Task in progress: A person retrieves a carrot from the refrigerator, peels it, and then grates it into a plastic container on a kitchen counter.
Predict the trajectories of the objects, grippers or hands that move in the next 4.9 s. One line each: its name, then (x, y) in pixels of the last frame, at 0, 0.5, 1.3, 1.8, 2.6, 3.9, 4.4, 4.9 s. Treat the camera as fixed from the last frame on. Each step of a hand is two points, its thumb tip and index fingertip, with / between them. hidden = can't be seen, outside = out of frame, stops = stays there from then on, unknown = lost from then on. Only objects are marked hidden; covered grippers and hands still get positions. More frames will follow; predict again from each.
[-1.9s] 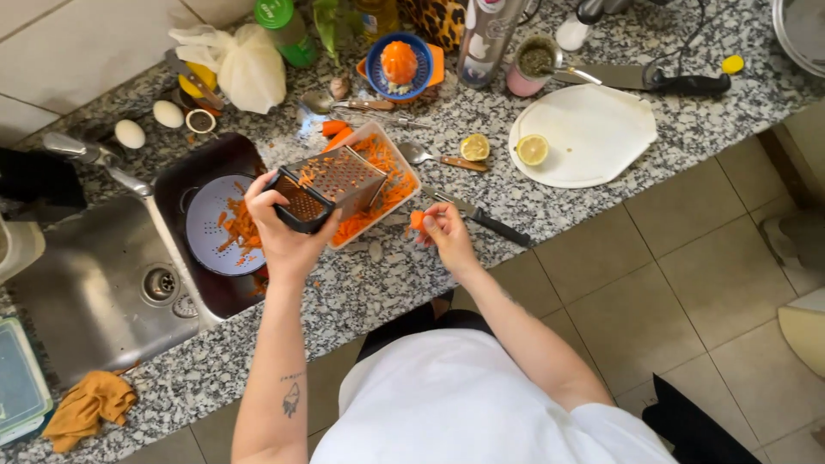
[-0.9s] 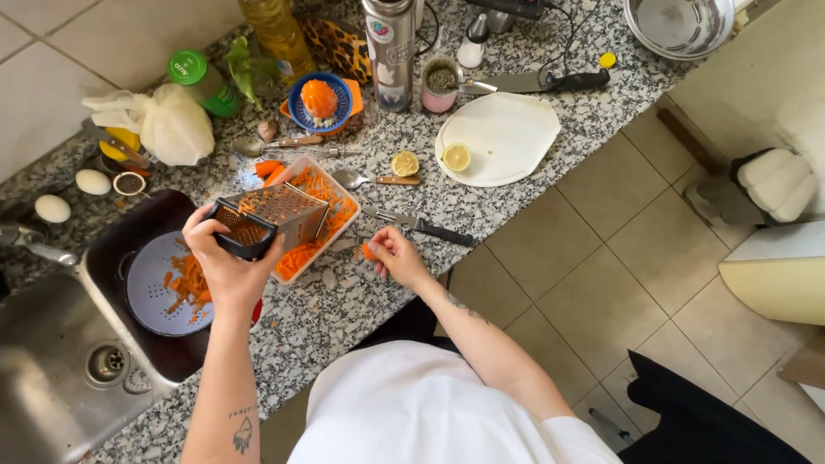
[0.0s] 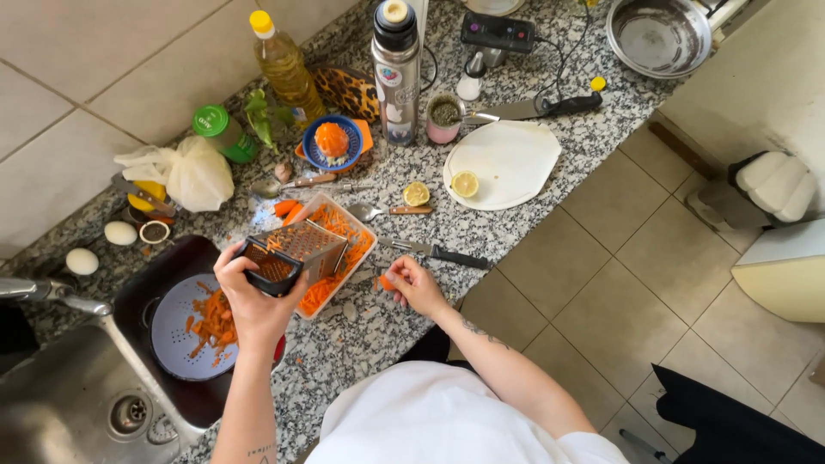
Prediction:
metal box grater with black handle: (294, 256) (287, 253) (286, 280) (287, 272) (287, 273) (280, 276) (283, 266) (286, 265)
small carrot stub: (388, 282) (388, 267) (292, 255) (300, 253) (311, 250) hidden hidden hidden
left hand: (303, 275)/(254, 272) (296, 277)/(247, 275) (312, 295)/(263, 299) (310, 295)/(261, 299) (310, 295)/(262, 299) (308, 292)/(256, 295) (309, 288)/(259, 291) (311, 290)/(262, 289)
right hand: (389, 273)/(392, 274) (396, 253)/(389, 261) (275, 254)/(289, 252) (310, 228)/(320, 228) (303, 232)/(316, 236) (284, 260)/(302, 258) (304, 230)/(327, 239) (314, 235)/(331, 249)

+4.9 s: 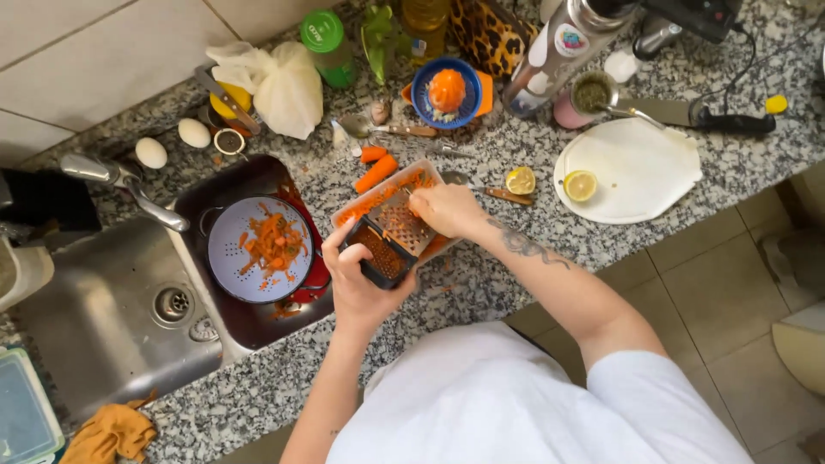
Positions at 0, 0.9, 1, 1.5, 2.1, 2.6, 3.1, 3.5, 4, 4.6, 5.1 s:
right hand: (411, 197)/(420, 214) (380, 222)/(406, 243) (398, 207)/(421, 220) (393, 210)/(421, 222) (404, 201)/(427, 213) (402, 201)/(423, 216) (393, 196)/(415, 233) (386, 197)/(405, 238) (382, 208)/(406, 244) (401, 212)/(411, 210) (429, 231)/(427, 209)

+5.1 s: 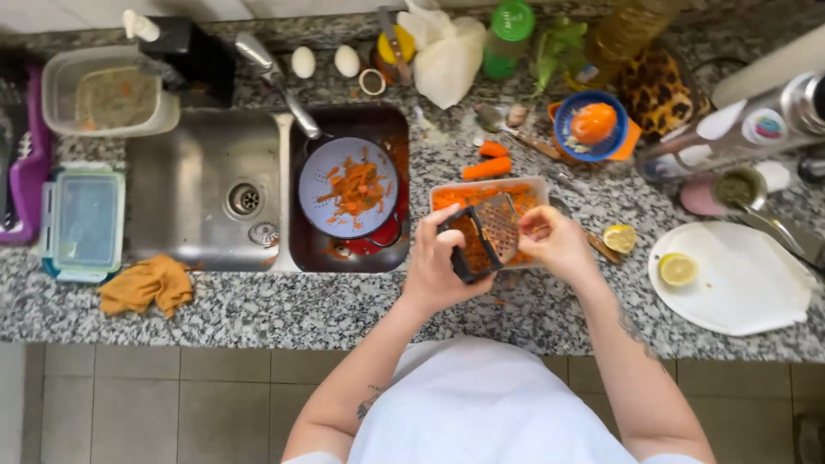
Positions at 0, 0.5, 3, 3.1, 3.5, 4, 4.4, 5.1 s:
short carrot piece: (494, 150) (490, 149) (495, 216) (477, 209) hidden hidden hidden hidden
right hand: (515, 244)/(522, 224) (492, 162)/(492, 148) (502, 202)/(506, 204) (478, 205)/(483, 202) (481, 219)/(490, 219) (491, 209)/(499, 216) (495, 208)/(505, 216) (483, 200)/(493, 225)

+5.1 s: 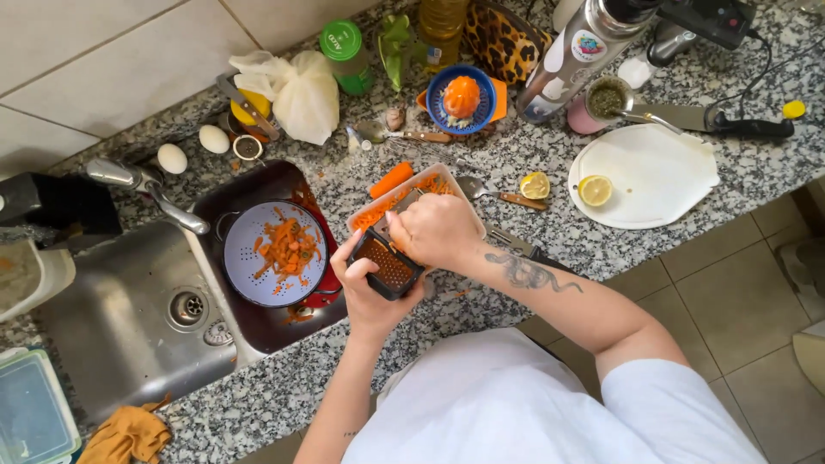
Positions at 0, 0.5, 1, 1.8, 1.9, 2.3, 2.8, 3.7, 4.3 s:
left hand: (417, 275)/(372, 274) (416, 275)/(373, 276) (417, 279)/(375, 280) (422, 277)/(378, 267) (420, 279)/(377, 268) (422, 275)/(381, 260) (423, 278)/(381, 266) (423, 276)/(377, 276) (427, 280)/(383, 280)
right hand: (387, 217)/(411, 232) (404, 201)/(426, 210) (411, 195)/(431, 210) (384, 224)/(398, 224) (408, 203)/(425, 223) (408, 197)/(446, 224) (399, 218)/(420, 232) (396, 210)/(423, 230) (406, 213)/(432, 228)

